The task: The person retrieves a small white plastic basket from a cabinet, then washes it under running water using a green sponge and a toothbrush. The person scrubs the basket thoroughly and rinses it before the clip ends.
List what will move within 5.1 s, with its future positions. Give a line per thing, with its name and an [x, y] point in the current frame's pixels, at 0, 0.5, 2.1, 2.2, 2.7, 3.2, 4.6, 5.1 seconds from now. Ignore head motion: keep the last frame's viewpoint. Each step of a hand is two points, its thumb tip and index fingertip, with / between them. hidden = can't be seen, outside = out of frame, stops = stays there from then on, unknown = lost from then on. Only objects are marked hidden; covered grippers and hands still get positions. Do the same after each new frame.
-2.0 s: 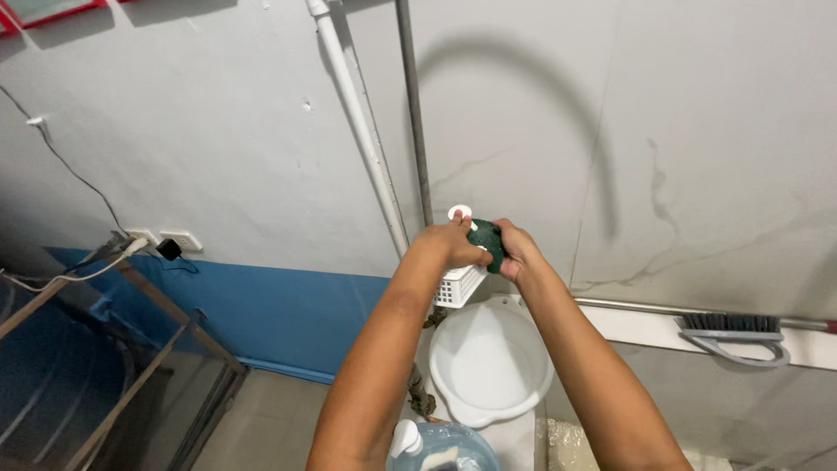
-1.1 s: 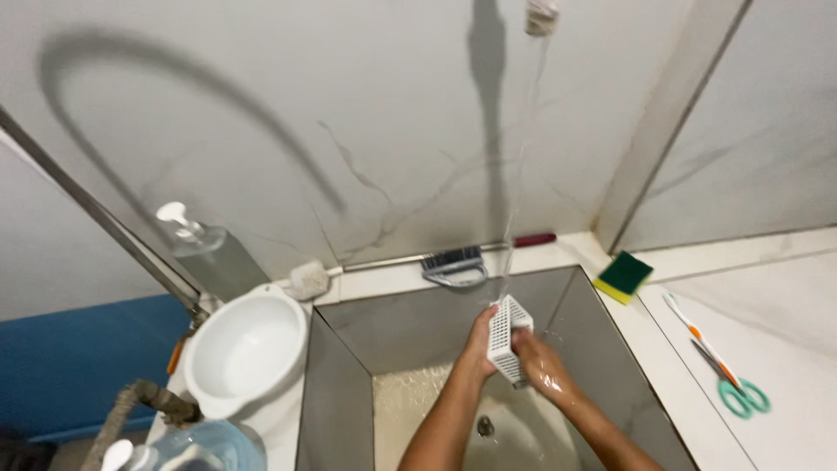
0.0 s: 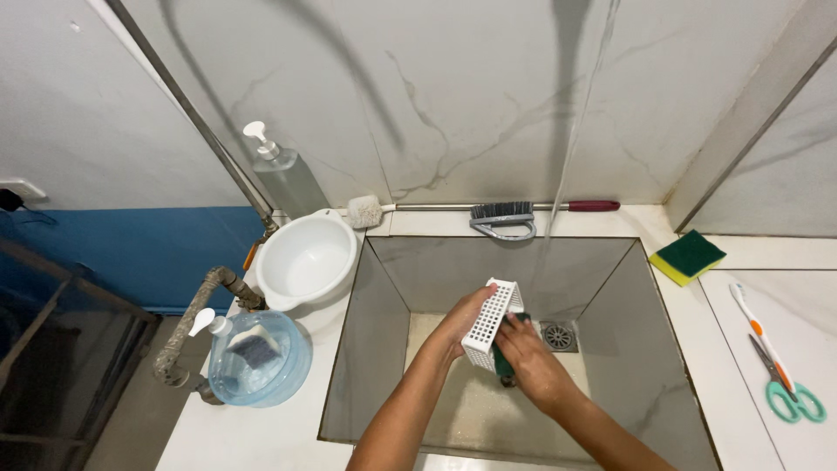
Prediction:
white perforated plastic basket: [490, 323] [500, 328] [517, 330] [510, 331] [513, 324] [513, 311] [548, 350] [527, 319]
dark green scouring pad: [507, 353] [512, 368] [529, 344] [535, 344] [516, 377] [546, 354] [569, 312] [546, 337]
left hand: [492, 286]/[509, 298] [507, 298]/[516, 307] [522, 314]/[510, 289] [510, 302]/[510, 288] [509, 291]/[522, 310] [513, 290]/[476, 270] [549, 315]/[516, 295] [534, 299]/[504, 281]
right hand: [517, 371]/[495, 336] [514, 361]/[500, 352] [522, 331]/[518, 331] [523, 339]/[520, 336] [539, 384]/[509, 356] [539, 347]/[544, 338] [552, 317]/[553, 329] [544, 321]/[542, 331]

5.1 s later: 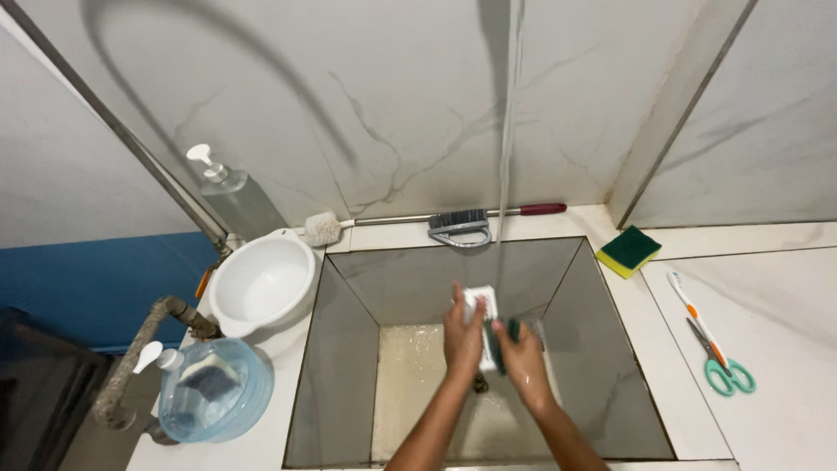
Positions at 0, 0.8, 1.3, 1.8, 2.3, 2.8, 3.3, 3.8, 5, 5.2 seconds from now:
white perforated plastic basket: [483, 324] [477, 325] [478, 322] [478, 353] [469, 345] [477, 354] [477, 342] [479, 349] [477, 322] [472, 323]
dark green scouring pad: [502, 340] [493, 330] [484, 357] [487, 347] [494, 353] [500, 352] [550, 334] [508, 375] [493, 342] [490, 354]
left hand: [487, 305]/[460, 290] [477, 300]/[457, 293] [457, 293]/[452, 292] [456, 291]/[476, 310] [453, 303]/[466, 313] [457, 302]/[472, 315] [456, 297]/[469, 301] [475, 303]/[487, 324] [450, 297]/[482, 303] [446, 293]/[471, 301]
right hand: [498, 325]/[499, 335] [488, 316]/[497, 325] [482, 328]/[490, 337] [491, 324]/[486, 334] [498, 332]/[493, 338] [504, 326]/[493, 331] [542, 308]/[522, 321] [504, 332]/[514, 337] [488, 340]/[497, 334] [488, 342]/[500, 335]

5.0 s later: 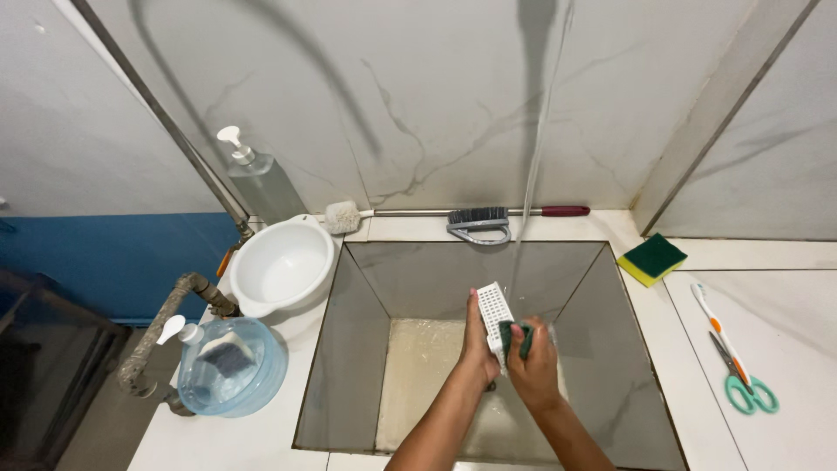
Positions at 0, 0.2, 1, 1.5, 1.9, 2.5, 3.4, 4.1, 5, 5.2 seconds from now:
white perforated plastic basket: [496, 319] [491, 320] [496, 336] [503, 351] [500, 346] [499, 332] [504, 318] [508, 316] [508, 298] [513, 293]
dark green scouring pad: [514, 340] [508, 352] [510, 357] [518, 341] [515, 335] [525, 322] [527, 355] [530, 345] [533, 329] [535, 304]
left hand: [471, 292]/[502, 301] [468, 288]/[492, 297] [478, 291]/[492, 313] [489, 301]/[504, 323] [480, 296]/[494, 316] [490, 290]/[496, 293] [498, 293]/[511, 299] [505, 296]/[508, 288] [510, 287]/[487, 260] [512, 278]/[485, 245]
right hand: [509, 338]/[518, 332] [507, 340]/[520, 334] [513, 323]/[522, 317] [524, 321]/[529, 310] [522, 316]/[530, 305] [528, 298]/[513, 319] [525, 331]/[529, 325] [527, 329]/[548, 315] [538, 296]/[546, 293] [536, 296]/[541, 306]

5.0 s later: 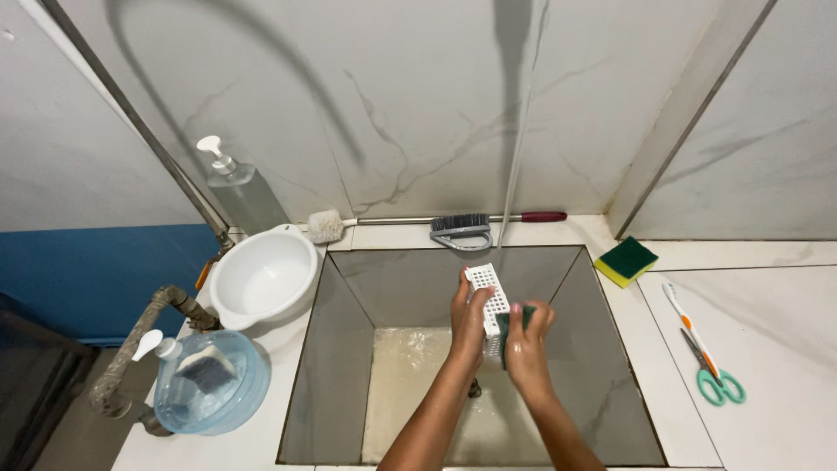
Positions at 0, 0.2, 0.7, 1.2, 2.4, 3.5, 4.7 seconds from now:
white perforated plastic basket: [488, 301] [493, 296] [510, 323] [514, 312] [497, 314] [492, 310] [482, 342]
dark green scouring pad: [513, 331] [515, 307] [514, 288] [567, 323] [527, 336] [512, 334] [499, 355]
left hand: [489, 290]/[467, 265] [491, 281]/[464, 251] [504, 292]/[486, 266] [476, 275]/[485, 288] [464, 308]/[484, 304] [481, 281]/[503, 294] [486, 306]/[498, 325]
right hand: [517, 298]/[524, 296] [515, 298]/[520, 309] [522, 276]/[519, 286] [558, 295]/[535, 301] [533, 310]/[521, 306] [526, 333]/[512, 323] [507, 364]/[490, 348]

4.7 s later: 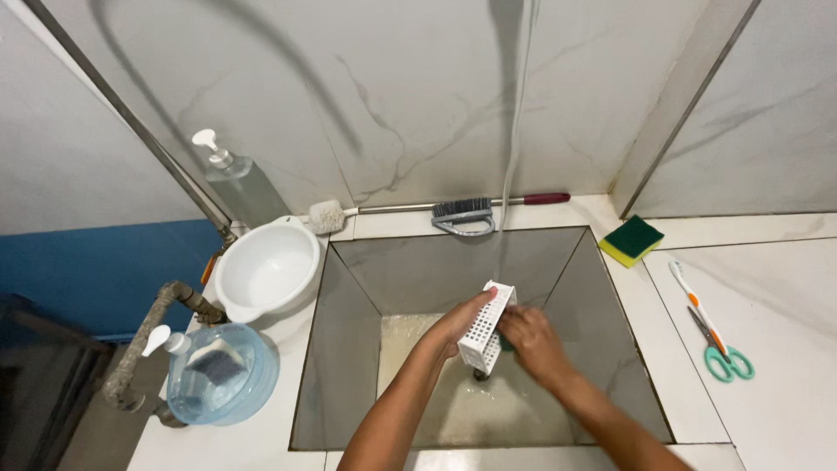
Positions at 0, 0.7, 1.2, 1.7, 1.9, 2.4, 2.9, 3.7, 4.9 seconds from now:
white perforated plastic basket: [487, 327] [487, 291] [455, 304] [486, 305] [478, 304] [488, 279] [499, 273] [511, 319] [490, 319]
dark green scouring pad: [505, 340] [497, 334] [497, 319] [480, 361] [493, 343] [622, 274] [664, 298] stops
white and orange toothbrush: [697, 306] [697, 306] [697, 306] [697, 306] [697, 306] [697, 306] [697, 306] [721, 300] [514, 313]
left hand: [489, 291]/[502, 310] [456, 283]/[486, 279] [416, 283]/[466, 279] [453, 281]/[493, 282] [448, 279]/[489, 284] [456, 257]/[500, 261] [471, 249]/[493, 252] [476, 290]/[510, 295] [453, 280]/[485, 280]
right hand: [513, 348]/[495, 333] [488, 332]/[489, 323] [507, 329]/[491, 309] [497, 356]/[478, 345] [510, 345]/[486, 333] [621, 276]/[639, 252] [490, 238]/[482, 244] [730, 324]/[737, 322] [542, 358]/[518, 312]

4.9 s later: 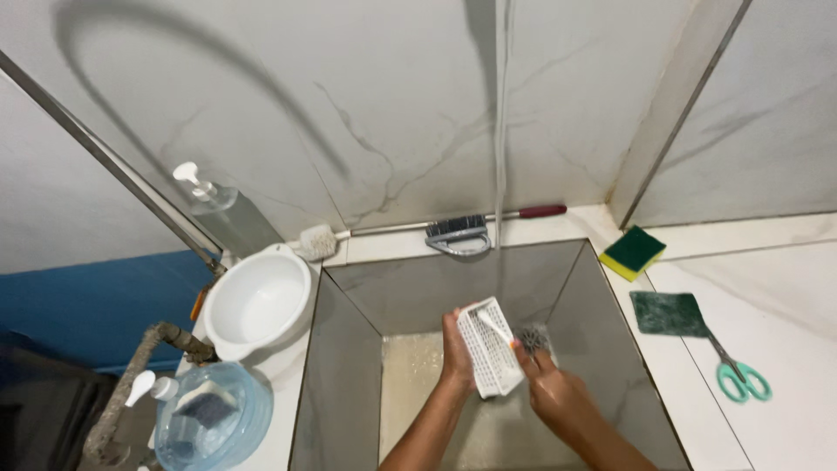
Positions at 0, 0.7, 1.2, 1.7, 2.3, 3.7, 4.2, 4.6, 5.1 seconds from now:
white perforated plastic basket: [490, 347] [475, 340] [473, 346] [505, 339] [496, 318] [466, 319] stops
white and orange toothbrush: [513, 343] [512, 364] [523, 374] [501, 352] [488, 366] [471, 376] [492, 368] [489, 369] [496, 367]
left hand: [450, 308]/[484, 305] [440, 310]/[473, 306] [431, 314]/[466, 298] [458, 308]/[481, 306] [455, 318]/[492, 308] [438, 315]/[469, 307] [439, 319]/[465, 309] [436, 318]/[462, 308] [435, 317]/[454, 311]
right hand: [546, 385]/[518, 337] [537, 393]/[512, 352] [549, 405]/[523, 371] [509, 398]/[496, 349] [497, 399]/[485, 360] [494, 405]/[475, 380] [503, 409]/[481, 373] [503, 406]/[485, 368] [527, 402]/[503, 358]

